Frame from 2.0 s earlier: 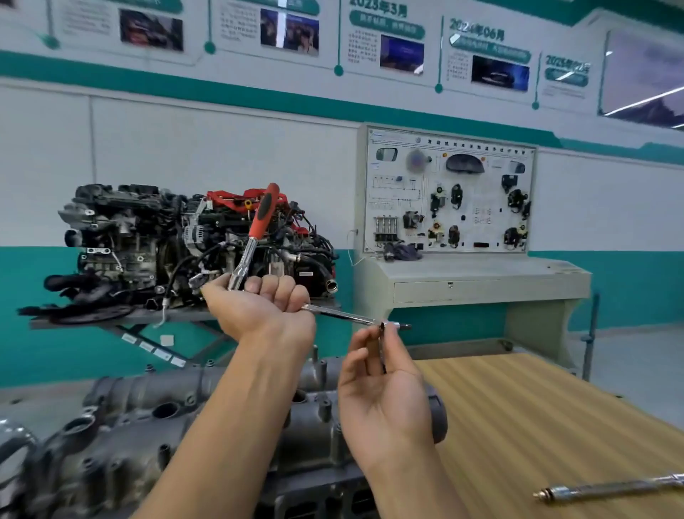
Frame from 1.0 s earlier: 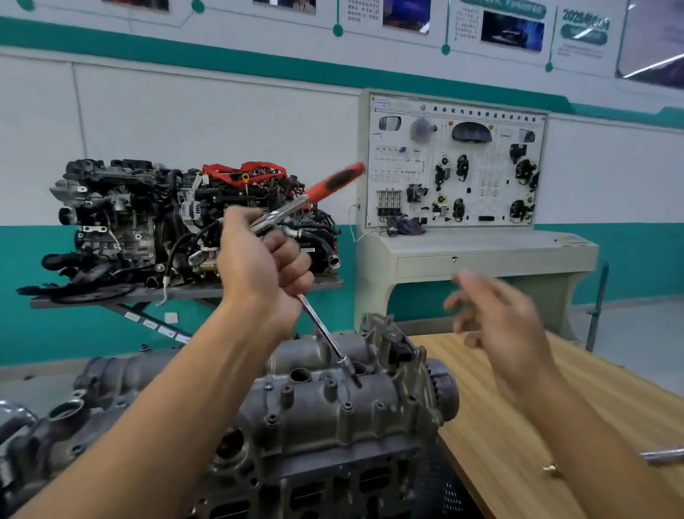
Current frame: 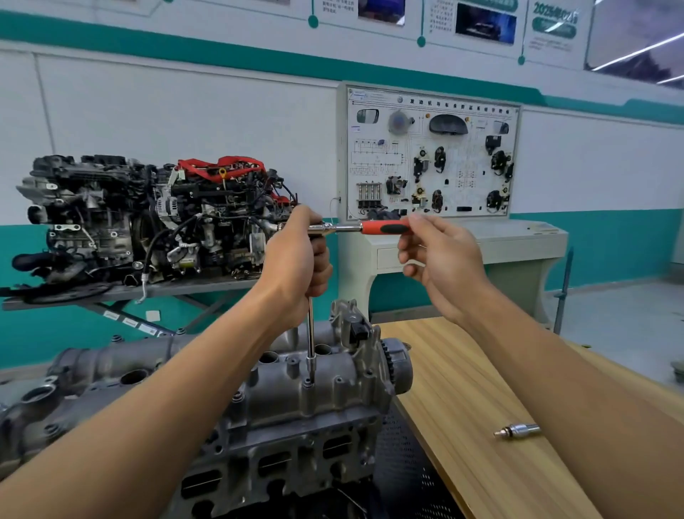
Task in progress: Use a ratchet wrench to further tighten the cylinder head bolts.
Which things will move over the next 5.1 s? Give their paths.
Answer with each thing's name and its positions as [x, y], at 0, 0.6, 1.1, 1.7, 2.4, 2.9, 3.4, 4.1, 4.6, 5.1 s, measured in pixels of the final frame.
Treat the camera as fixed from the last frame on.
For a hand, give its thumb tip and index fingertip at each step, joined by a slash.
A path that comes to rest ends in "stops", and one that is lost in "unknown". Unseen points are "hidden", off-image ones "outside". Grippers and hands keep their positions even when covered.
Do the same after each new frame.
red-handled ratchet wrench with extension bar: [347, 227] [343, 229] [350, 235] [346, 230] [338, 240] [361, 236] [357, 231] [268, 229] [264, 226] [275, 233]
left hand: [318, 221]/[302, 249] [314, 222]/[297, 249] [314, 221]/[302, 252] [320, 219]/[303, 253] [326, 223]/[312, 255] [332, 219]/[317, 248] [328, 220]/[312, 247] [231, 212]/[208, 251] [227, 211]/[205, 250] [236, 219]/[210, 257]
right hand: [409, 217]/[397, 226] [416, 219]/[408, 231] [429, 231]/[421, 244] [401, 231]/[395, 233] [395, 238]/[408, 267] [419, 220]/[417, 242] [409, 212]/[412, 235] [332, 213]/[326, 238] [326, 204]/[319, 228] [332, 215]/[329, 239]

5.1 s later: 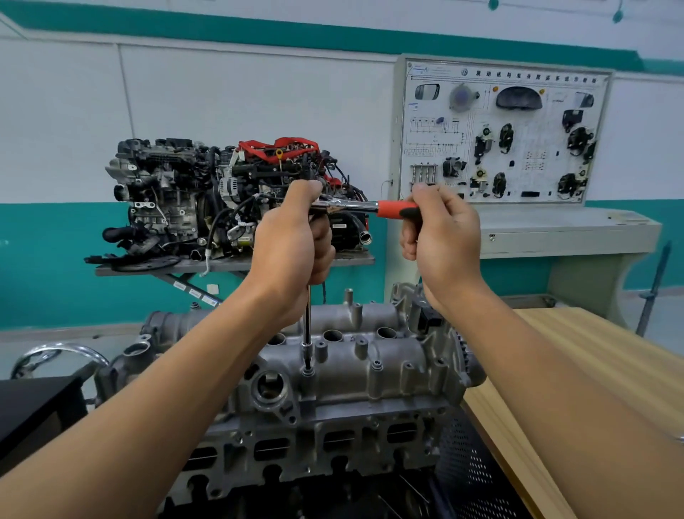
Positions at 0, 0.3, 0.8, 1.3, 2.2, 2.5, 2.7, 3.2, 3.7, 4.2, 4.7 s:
red-handled ratchet wrench with extension bar: [356, 207] [357, 206] [348, 209] [361, 207] [362, 216] [357, 202] [349, 167] [236, 185] [254, 198] [253, 211] [276, 206]
left hand: [318, 190]/[292, 228] [341, 189]/[315, 234] [323, 188]/[313, 227] [324, 184]/[310, 240] [327, 198]/[311, 241] [325, 189]/[309, 227] [311, 145]/[287, 192] [196, 163]/[164, 212] [221, 184]/[192, 229] [231, 187]/[205, 237] [238, 185]/[215, 233]
right hand: [415, 189]/[413, 215] [396, 182]/[379, 209] [394, 194]/[370, 221] [418, 195]/[424, 212] [441, 204]/[440, 222] [419, 188]/[415, 201] [421, 162]/[417, 176] [311, 178]/[299, 193] [327, 188]/[315, 200] [316, 202]/[296, 209] [349, 202]/[344, 214]

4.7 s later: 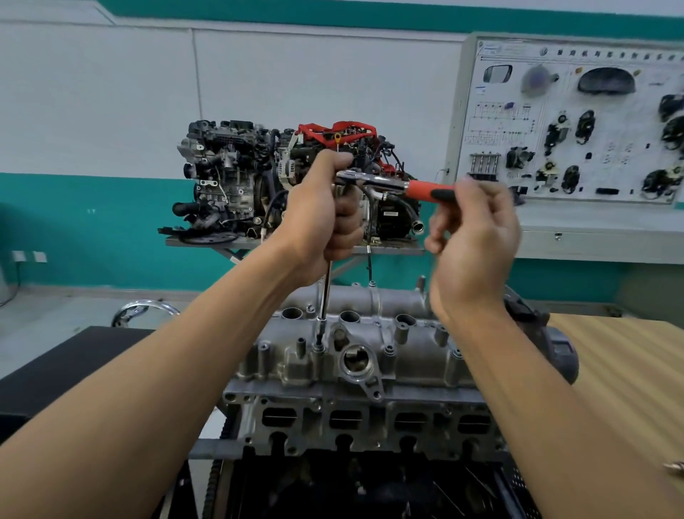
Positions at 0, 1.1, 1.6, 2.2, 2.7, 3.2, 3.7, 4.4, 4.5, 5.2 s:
red-handled ratchet wrench with extension bar: [383, 183] [373, 137] [285, 176] [270, 179] [286, 171] [284, 179] [300, 125] [293, 160] [294, 161] [302, 160]
left hand: [344, 161]/[325, 206] [322, 105]/[308, 168] [244, 152]/[219, 199] [263, 150]/[252, 200] [250, 152]/[234, 193] [244, 156]/[224, 203] [261, 103]/[257, 152] [260, 150]/[257, 175] [261, 150]/[256, 177] [298, 155]/[309, 175]
right hand: [457, 183]/[452, 195] [462, 145]/[457, 156] [364, 175]/[349, 183] [292, 197]/[294, 190] [357, 170]/[355, 188] [365, 177]/[361, 186] [370, 129]/[360, 135] [343, 158]/[334, 163] [343, 160]/[334, 165] [282, 150]/[309, 172]

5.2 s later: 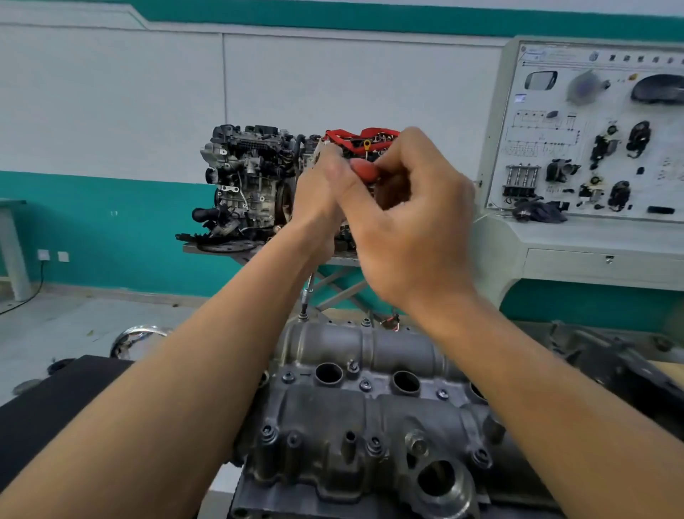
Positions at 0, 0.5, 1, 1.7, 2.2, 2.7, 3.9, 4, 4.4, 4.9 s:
red-handled ratchet wrench with extension bar: [357, 168] [348, 167] [333, 165] [358, 172] [356, 167] [360, 168] [413, 175] [417, 174] [423, 174] [428, 176]
left hand: [344, 162]/[362, 188] [324, 135]/[303, 186] [318, 149]/[311, 186] [324, 155]/[313, 195] [322, 154]/[312, 197] [324, 154]/[313, 192] [377, 162]/[366, 196] [381, 161]/[370, 196] [386, 162]/[378, 194] [400, 159]/[385, 195]
right hand: [339, 153]/[374, 186] [410, 168]/[398, 181] [381, 158]/[398, 199] [427, 161]/[424, 184] [430, 157]/[419, 169] [429, 168]/[416, 169] [472, 175]/[468, 177] [475, 174]/[473, 176] [485, 175]/[483, 177] [486, 180]/[473, 181]

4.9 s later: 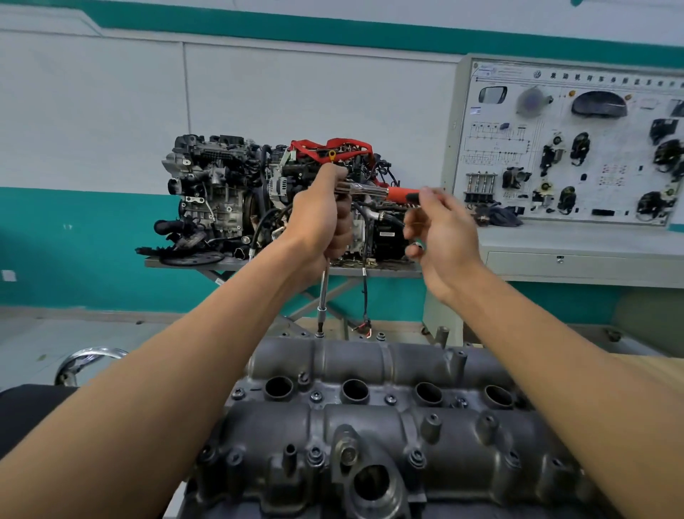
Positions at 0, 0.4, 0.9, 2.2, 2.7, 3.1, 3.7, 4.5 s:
red-handled ratchet wrench with extension bar: [370, 190] [369, 192] [360, 189] [387, 180] [432, 182] [434, 194] [450, 205] [440, 199]
left hand: [343, 174]/[327, 210] [341, 174]/[330, 211] [325, 174]/[317, 212] [354, 150]/[327, 191] [402, 167]/[390, 207] [403, 177]/[393, 220] [417, 176]/[422, 219] [410, 171]/[401, 223]
right hand: [423, 193]/[412, 194] [425, 198]/[436, 207] [432, 181]/[416, 194] [304, 306]/[321, 319] [373, 306]/[384, 320] [376, 312]/[382, 325] [371, 321]/[396, 338] [486, 183]/[476, 212]

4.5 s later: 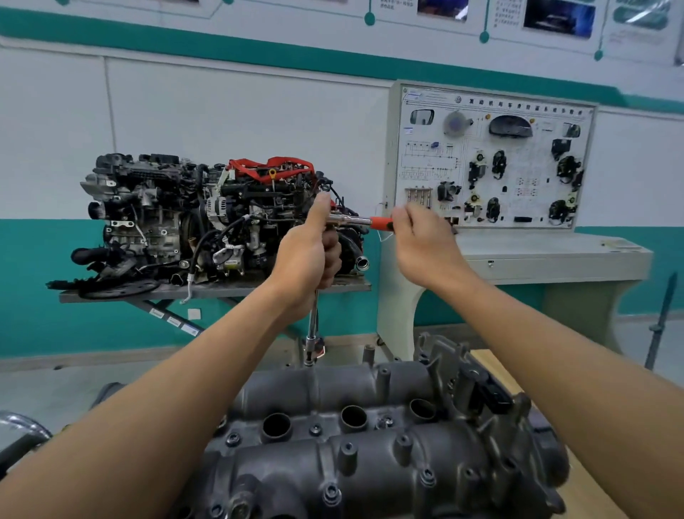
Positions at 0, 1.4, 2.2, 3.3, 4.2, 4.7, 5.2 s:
red-handled ratchet wrench with extension bar: [354, 220] [359, 223] [419, 210] [417, 223] [413, 224] [420, 227] [417, 222]
left hand: [322, 194]/[314, 247] [318, 192]/[321, 242] [380, 190]/[371, 233] [389, 210]/[374, 243] [391, 214]/[383, 245] [384, 211]/[374, 243] [392, 208]/[383, 240]
right hand: [396, 203]/[390, 230] [395, 215]/[384, 222] [467, 199]/[462, 207] [454, 217]/[454, 216] [459, 212]/[444, 224] [477, 220]/[485, 237] [462, 208]/[460, 222]

